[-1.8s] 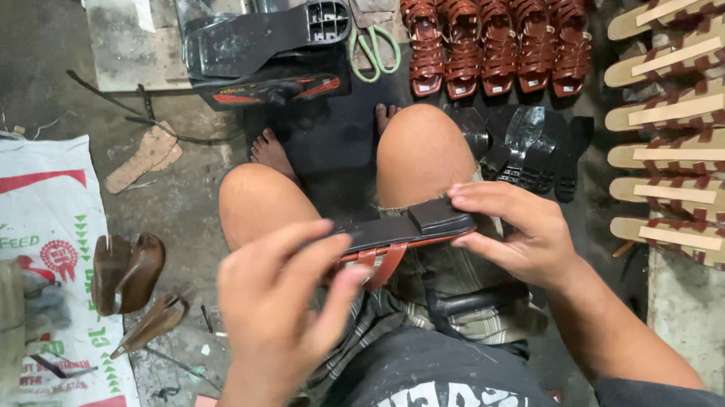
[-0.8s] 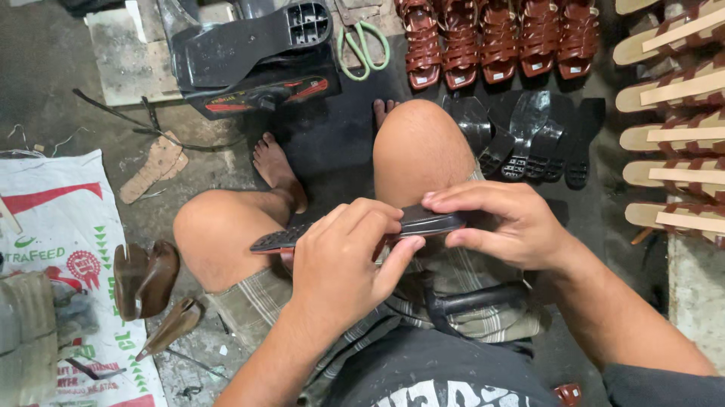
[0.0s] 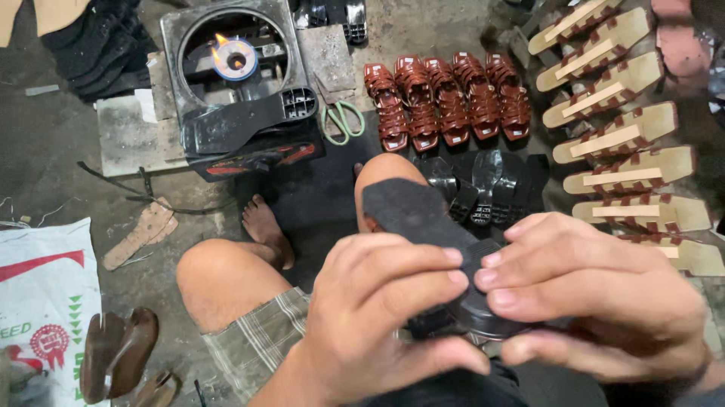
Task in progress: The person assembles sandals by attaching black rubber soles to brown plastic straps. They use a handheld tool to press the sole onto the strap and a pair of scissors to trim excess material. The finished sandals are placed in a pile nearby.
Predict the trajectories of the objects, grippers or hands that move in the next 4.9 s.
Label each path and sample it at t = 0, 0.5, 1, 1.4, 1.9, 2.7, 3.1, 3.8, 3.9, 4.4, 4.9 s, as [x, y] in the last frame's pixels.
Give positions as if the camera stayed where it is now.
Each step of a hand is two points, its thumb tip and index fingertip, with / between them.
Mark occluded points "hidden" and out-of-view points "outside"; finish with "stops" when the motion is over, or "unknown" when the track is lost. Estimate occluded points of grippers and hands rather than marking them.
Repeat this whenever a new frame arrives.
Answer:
brown strappy sandal with black sole: [436, 243] [379, 259] [385, 294] [371, 274] [373, 273] [354, 238] [339, 292] [299, 293] [300, 299] [317, 310] [316, 309]
black-handled hammer: [455, 311] [455, 311] [455, 311] [455, 311] [455, 311] [455, 311] [455, 311] [474, 293] [429, 297] [457, 311] [422, 337]
left hand: [463, 362]/[433, 291] [395, 377]/[361, 323] [365, 341]/[326, 313] [370, 300]/[337, 280] [339, 304]/[339, 284] [351, 259]/[355, 242] [280, 284]/[299, 245] [316, 303]/[275, 250] [307, 308]/[264, 245] [344, 368]/[300, 259] [352, 361]/[298, 269]
right hand: [511, 352]/[508, 299] [418, 372]/[387, 334] [413, 310]/[392, 269] [384, 291]/[374, 276] [390, 295]/[384, 279] [378, 259]/[361, 253] [373, 299]/[355, 289] [404, 332]/[366, 310] [430, 331]/[393, 303] [434, 324]/[416, 282] [399, 359]/[394, 342]

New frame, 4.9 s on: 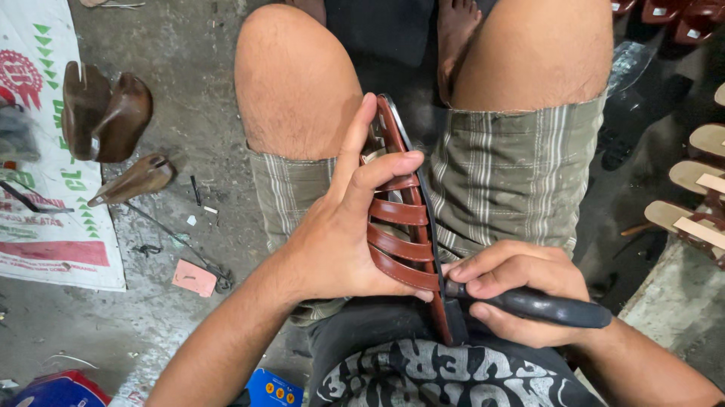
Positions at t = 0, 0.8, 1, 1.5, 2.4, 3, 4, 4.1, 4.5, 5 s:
brown strappy sandal with black sole: [410, 220] [414, 217] [416, 217] [417, 217] [419, 234] [421, 236] [411, 249] [411, 254] [415, 239] [439, 253]
black-handled hammer: [527, 303] [533, 281] [526, 269] [531, 256] [551, 274] [559, 244] [548, 230] [550, 229] [570, 218] [645, 280]
left hand: [427, 296]/[413, 157] [420, 297]/[419, 162] [426, 285]/[425, 162] [425, 277]/[429, 171] [432, 285]/[414, 125] [436, 265]/[428, 126] [423, 241]/[415, 115] [427, 244]/[418, 119] [420, 212]/[405, 85] [466, 284]/[472, 176]
right hand: [476, 305]/[483, 290] [475, 292]/[476, 274] [472, 293]/[470, 277] [474, 280]/[473, 264] [480, 283]/[479, 268] [490, 268]/[478, 252] [485, 248]/[484, 231] [483, 248]/[485, 232] [486, 222]/[488, 206] [526, 290]/[519, 272]

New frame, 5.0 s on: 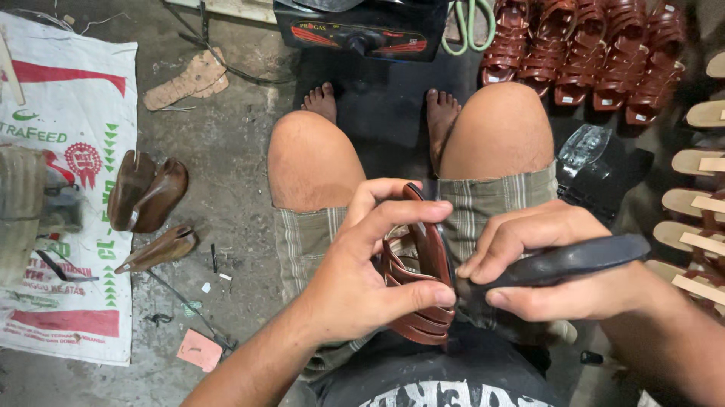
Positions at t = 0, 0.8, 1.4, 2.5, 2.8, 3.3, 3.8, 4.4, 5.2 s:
brown strappy sandal with black sole: [425, 271] [435, 280] [430, 268] [446, 285] [435, 291] [425, 293] [397, 274] [426, 284] [428, 271]
black-handled hammer: [555, 265] [558, 284] [538, 282] [609, 325] [559, 323] [537, 323] [532, 331] [542, 313] [536, 332]
left hand: [449, 297]/[440, 211] [449, 293]/[448, 229] [448, 285]/[438, 191] [489, 339]/[497, 205] [462, 331]/[485, 246] [453, 327]/[472, 266] [452, 344]/[476, 297] [477, 327]/[441, 220] [448, 341]/[435, 227]
right hand: [496, 298]/[488, 284] [496, 299]/[496, 279] [483, 289]/[490, 274] [541, 334]/[540, 314] [508, 338]/[509, 322] [492, 333]/[496, 321] [490, 346]/[490, 333] [491, 345]/[485, 283] [490, 347]/[486, 331]

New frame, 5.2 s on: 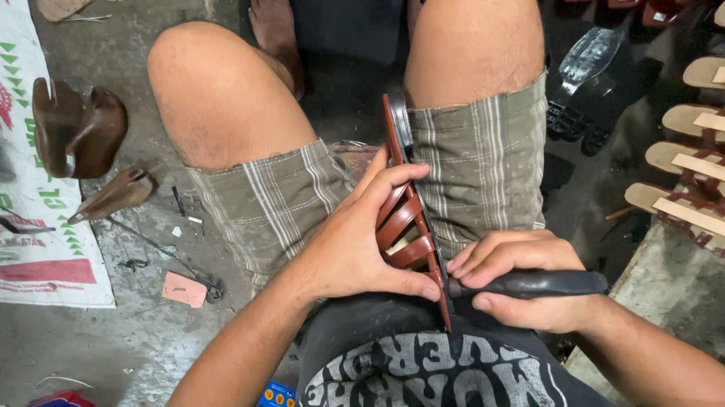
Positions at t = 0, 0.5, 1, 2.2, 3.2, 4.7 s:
brown strappy sandal with black sole: [410, 220] [416, 220] [422, 224] [421, 256] [433, 274] [440, 279]
black-handled hammer: [528, 284] [533, 278] [536, 267] [533, 300] [533, 260] [532, 233]
left hand: [429, 296]/[420, 167] [433, 298]/[433, 184] [439, 281]/[441, 176] [438, 320]/[425, 181] [424, 281]/[412, 148] [425, 263]/[429, 178]
right hand: [476, 299]/[472, 283] [484, 302]/[476, 287] [481, 289]/[477, 274] [481, 337]/[480, 318] [484, 290]/[476, 274] [481, 274]/[471, 261]

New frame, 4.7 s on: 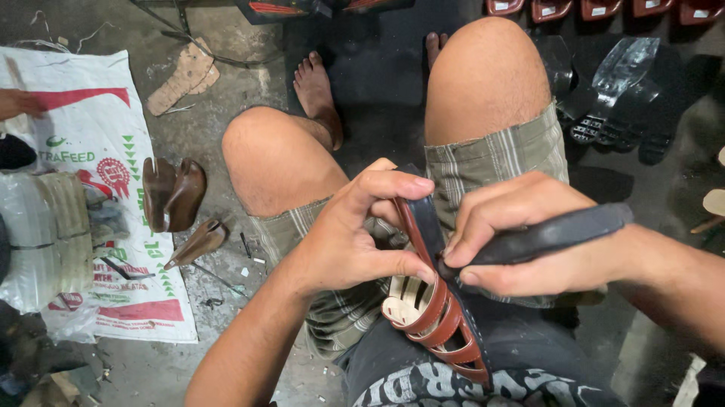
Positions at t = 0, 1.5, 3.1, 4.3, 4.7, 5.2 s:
brown strappy sandal with black sole: [436, 288] [479, 173] [464, 62] outside outside outside
black-handled hammer: [535, 241] [510, 260] stops
left hand: [426, 274]/[418, 194] [430, 182]/[435, 151] [199, 163]/[189, 158] [244, 163]/[228, 155] [295, 62]/[272, 20] outside
right hand: [475, 283]/[465, 271] [522, 184]/[531, 168] [464, 77]/[490, 62] outside outside outside

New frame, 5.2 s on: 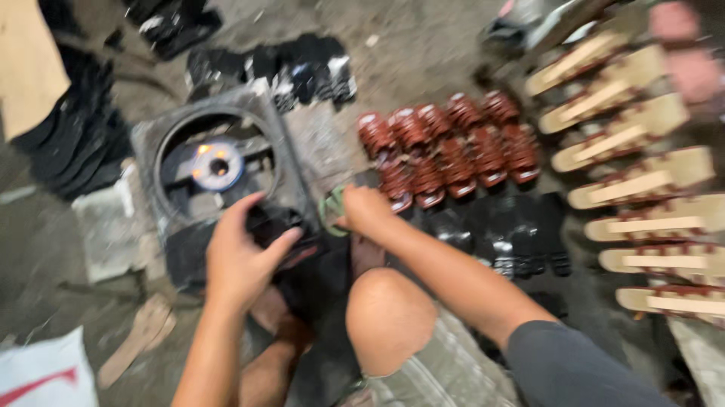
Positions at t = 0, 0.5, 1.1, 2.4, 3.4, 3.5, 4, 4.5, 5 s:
green-handled scissors: [335, 203] [429, 223] outside outside outside outside outside outside outside
loose black rubber sole: [244, 240] [100, 286] outside outside outside outside outside outside [229, 390]
left hand: [291, 234]/[257, 196] [6, 342]/outside outside outside outside outside outside outside outside
right hand: [341, 223]/[353, 199] [425, 243]/[425, 221] outside outside outside outside outside outside/[517, 398] outside/[483, 392]

